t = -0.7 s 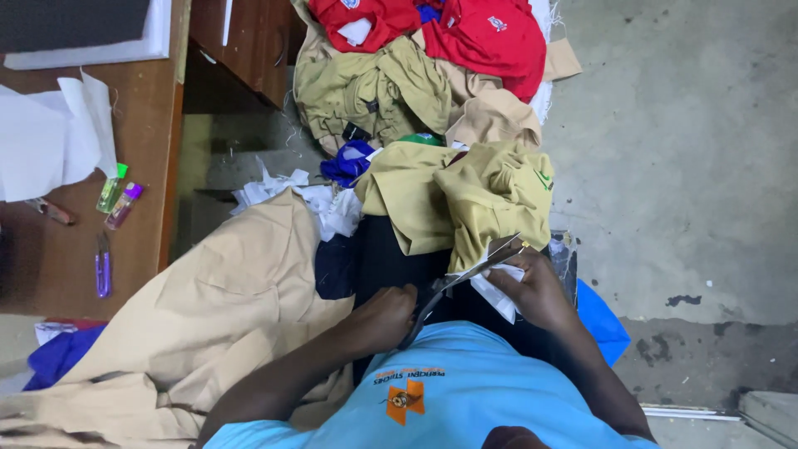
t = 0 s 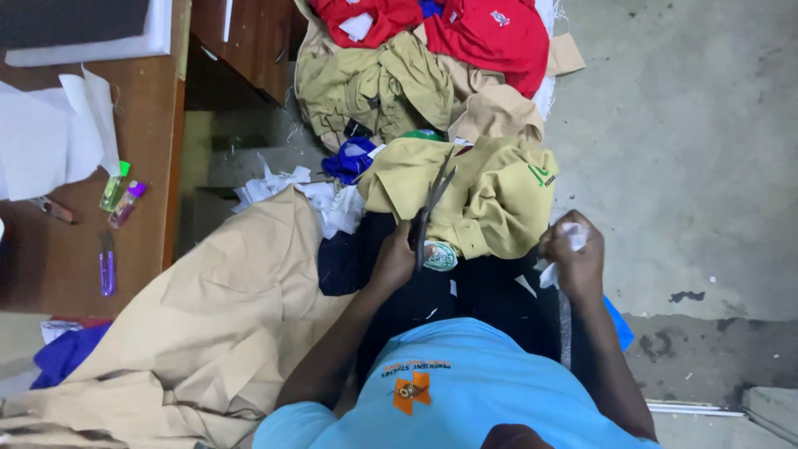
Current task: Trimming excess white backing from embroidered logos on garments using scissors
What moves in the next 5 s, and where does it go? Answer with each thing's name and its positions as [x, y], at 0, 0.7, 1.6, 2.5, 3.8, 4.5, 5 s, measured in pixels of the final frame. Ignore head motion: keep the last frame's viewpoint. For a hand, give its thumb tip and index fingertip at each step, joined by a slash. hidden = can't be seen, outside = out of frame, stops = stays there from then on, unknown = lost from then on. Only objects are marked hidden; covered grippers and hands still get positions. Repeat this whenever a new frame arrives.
large black-handled scissors: [429, 206] [449, 198] [536, 154] [440, 147] [356, 79] [462, 198] [440, 167]
khaki shirt with green embroidery and white backing: [468, 200] [514, 184] [496, 204] [495, 201] [469, 188] [483, 206] [474, 208]
white backing scrap: [564, 249] [578, 274] [555, 231] [646, 231] [545, 193] [595, 287] [531, 265]
left hand: [438, 246]/[418, 230] [485, 206]/[460, 180] [504, 185]/[497, 175] [428, 187]/[421, 177] [405, 123]/[412, 109] [480, 221]/[484, 229] [456, 208]/[446, 195]
right hand: [538, 243]/[551, 232] [539, 242]/[536, 221] [556, 219]/[558, 206] [615, 210]/[613, 201] [517, 200]/[530, 164] [555, 237]/[551, 249] [504, 252]/[507, 234]

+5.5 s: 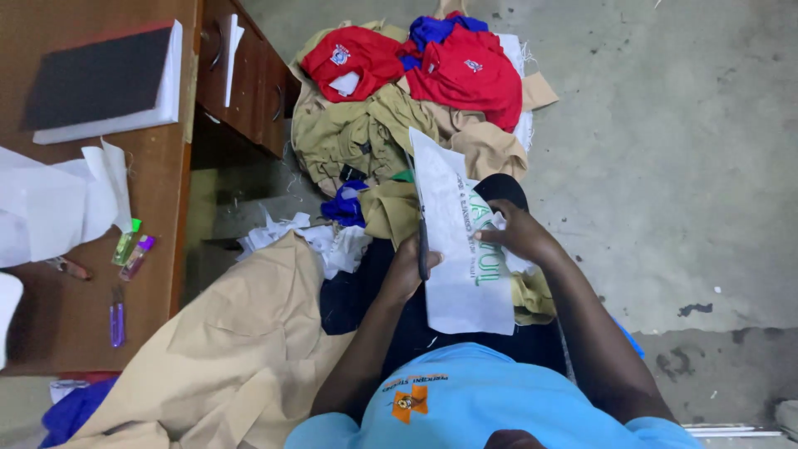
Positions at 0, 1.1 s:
large black-handled scissors: [421, 224] [417, 197]
left hand: [448, 253]/[442, 243] [459, 238]/[443, 233]
right hand: [477, 238]/[487, 207] [467, 233]/[469, 231]

